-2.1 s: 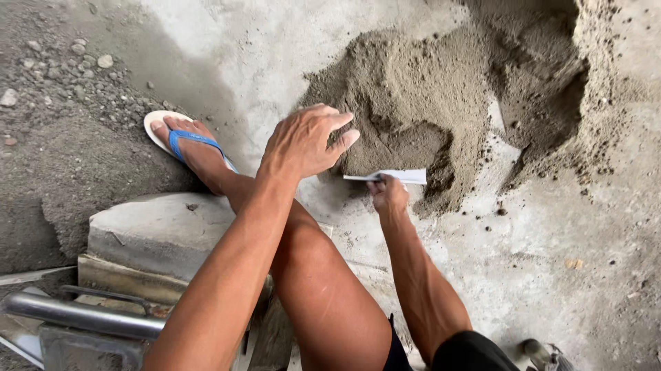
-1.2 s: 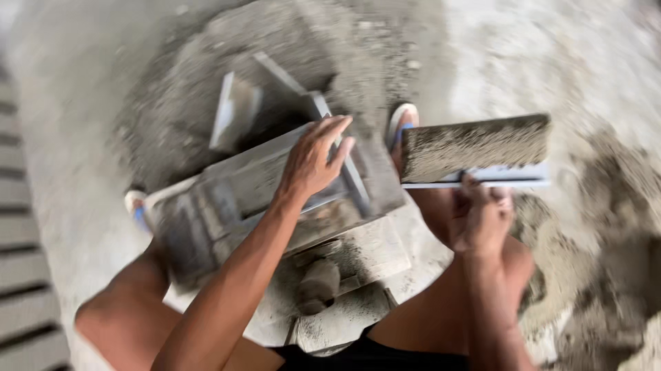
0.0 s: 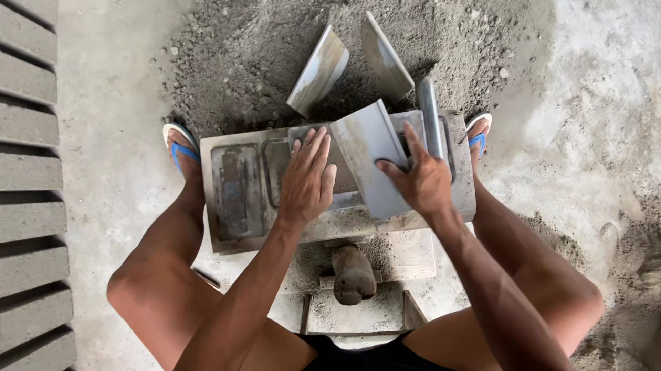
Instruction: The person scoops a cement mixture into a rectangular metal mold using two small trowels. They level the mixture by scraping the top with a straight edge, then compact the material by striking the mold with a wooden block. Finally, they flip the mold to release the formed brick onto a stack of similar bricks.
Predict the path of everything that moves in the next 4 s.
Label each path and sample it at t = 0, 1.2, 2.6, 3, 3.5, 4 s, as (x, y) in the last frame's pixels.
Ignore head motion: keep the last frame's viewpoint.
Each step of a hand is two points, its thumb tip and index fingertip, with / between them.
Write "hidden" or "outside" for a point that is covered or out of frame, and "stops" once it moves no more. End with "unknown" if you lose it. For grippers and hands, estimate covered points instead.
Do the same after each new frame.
grey rectangular scraper: (374, 157) (509, 310) (385, 135) (388, 126) (353, 159) (406, 154)
left hand: (332, 169)/(330, 140) outside/(647, 283) (322, 164)/(317, 135) (315, 168)/(309, 139) (239, 169)/(238, 135) (317, 161)/(317, 133)
right hand: (378, 175)/(407, 132) (519, 321)/(517, 323) (406, 145)/(412, 123) (403, 149)/(407, 135) (359, 178)/(378, 168) (407, 163)/(442, 132)

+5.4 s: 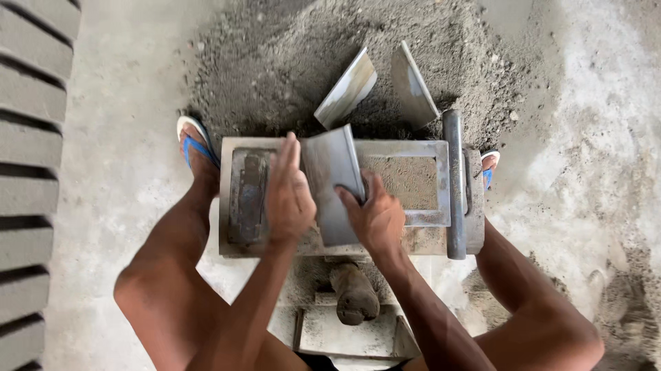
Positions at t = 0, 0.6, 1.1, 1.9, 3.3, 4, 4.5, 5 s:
grey rectangular scraper: (334, 183) (464, 143) (580, 197) (572, 328) (572, 328) (572, 328) hidden hidden
metal press lid: (250, 196) (250, 196) (250, 196) hidden (361, 178) (388, 180) (380, 182) (380, 182)
steel pipe: (454, 183) (454, 183) (454, 183) (454, 183) (446, 188) (439, 208) (446, 182) (415, 193)
left hand: (298, 176)/(299, 144) (356, 175)/(358, 147) (459, 168)/(469, 152) (580, 246)/(583, 243) (377, 203)/(356, 172) (408, 206)/(399, 168) (413, 205)/(403, 156) (369, 221)/(356, 162)
right hand: (341, 192)/(368, 184) (469, 161)/(491, 155) (588, 218)/(611, 195) (633, 297)/(647, 284) (472, 204)/(459, 214) (468, 227)/(469, 216) (458, 188)/(459, 175) (400, 210)/(401, 203)

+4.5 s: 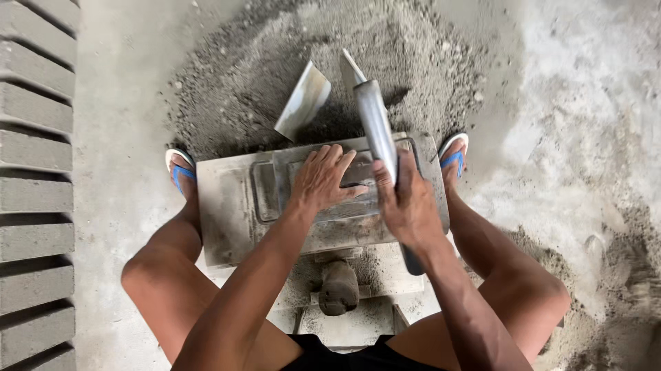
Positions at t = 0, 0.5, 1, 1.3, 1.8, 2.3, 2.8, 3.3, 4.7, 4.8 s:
metal brick mold with handles: (336, 180) (336, 180) (336, 180) (336, 180) (336, 180) (339, 181) (340, 186) (342, 221) (346, 277) (344, 278)
metal press lid: (336, 179) (336, 179) (336, 179) (336, 179) (336, 179) (336, 179) (336, 179) (340, 218) (358, 335) (358, 335)
steel pipe: (387, 170) (363, 188) (352, 208) (353, 213) (351, 202) (445, 196) (429, 175) stops
left hand: (361, 195)/(348, 153) (329, 215)/(311, 165) (319, 206)/(310, 165) (328, 214)/(309, 165) (330, 215)/(310, 164) (261, 160)/(259, 167) (259, 159)/(265, 180) (260, 217)/(268, 235) (288, 264)/(292, 269) (287, 266)/(291, 275)
right hand: (373, 174)/(383, 163) (343, 202)/(348, 195) (338, 192)/(335, 218) (341, 193)/(343, 216) (340, 200)/(343, 217) (423, 186)/(438, 195) (422, 169)/(432, 160) (396, 164)/(394, 165) (403, 264)/(403, 275) (407, 261)/(409, 268)

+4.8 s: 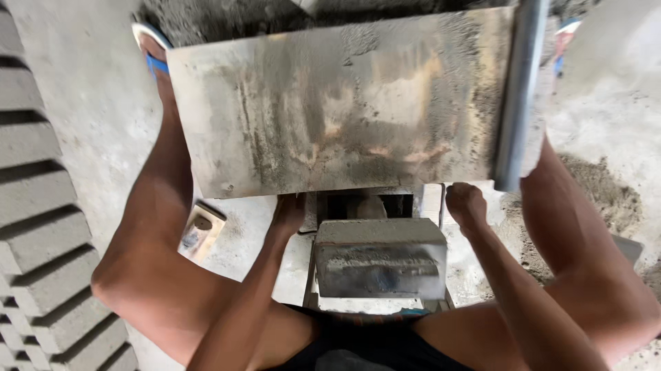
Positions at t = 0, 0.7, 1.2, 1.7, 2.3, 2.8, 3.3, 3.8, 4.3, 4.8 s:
metal press lid: (380, 271) (394, 276) (253, 156) (195, 125) (190, 105) stops
fresh cement brick: (380, 237) (380, 237) (380, 237) (380, 237) (381, 245) (256, 131) hidden hidden hidden hidden
left hand: (301, 191)/(306, 199) (407, 312)/(404, 264) (283, 176)/(252, 159) (226, 119)/(196, 119) (294, 211)/(331, 215) outside/(150, 87) unknown
right hand: (452, 194)/(452, 200) (458, 322)/(452, 289) (281, 167)/(259, 130) (244, 108)/(224, 74) (446, 219)/(429, 220) (447, 17)/(381, 66) unknown

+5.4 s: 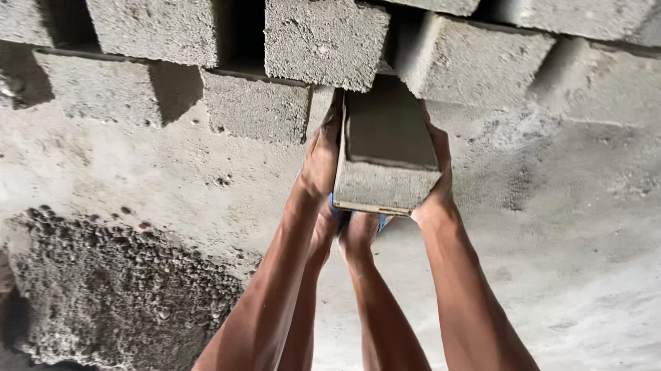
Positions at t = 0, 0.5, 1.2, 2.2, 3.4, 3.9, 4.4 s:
fresh cement brick: (385, 155) (399, 141) (370, 94) hidden hidden hidden hidden
black riveted base plate: (372, 209) (385, 181) (360, 150) (277, 211) outside outside (81, 354)
left hand: (335, 134)/(343, 111) (343, 118)/(347, 132) (346, 164)/(318, 138) (238, 261)/(234, 255) outside outside (107, 320)/(115, 314)
right hand: (411, 126)/(397, 125) (439, 109)/(409, 113) (395, 136)/(376, 133) (289, 194)/(300, 174) outside outside outside

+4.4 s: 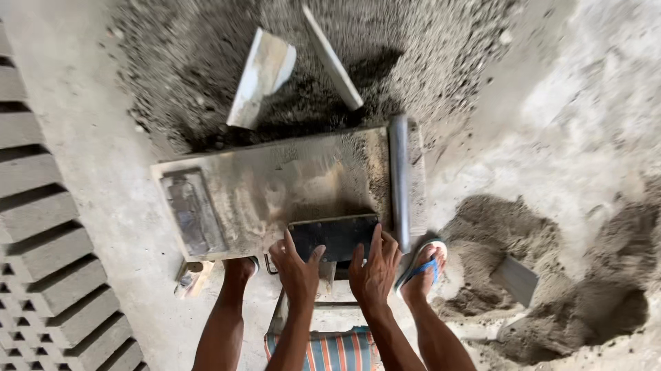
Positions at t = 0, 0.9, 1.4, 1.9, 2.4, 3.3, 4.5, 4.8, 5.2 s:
metal brick mold with handles: (325, 272) (325, 272) (325, 272) (325, 272) (329, 250) (299, 204) hidden hidden (307, 190)
worn pale trowel plate: (260, 77) (260, 77) (260, 77) (260, 77) (260, 77) (260, 77) outside outside (229, 75)
worn pale trowel plate: (329, 60) (329, 60) (329, 60) (329, 60) (329, 60) (329, 60) outside outside (334, 39)
black riveted base plate: (334, 238) (308, 189) (296, 200) stops
left hand: (265, 239)/(262, 235) (291, 200)/(254, 185) (256, 222)/(251, 212) (274, 251)/(272, 253) (275, 239)/(271, 237) (199, 206)/(215, 209) outside (247, 16)/(250, 19) (222, 86)/(223, 84)
right hand: (361, 249)/(378, 227) (330, 200)/(346, 177) (327, 210)/(331, 220) (336, 262)/(339, 261) (382, 242)/(392, 230) (389, 179)/(380, 185) outside (312, 7)/(318, 10) (343, 50)/(351, 59)

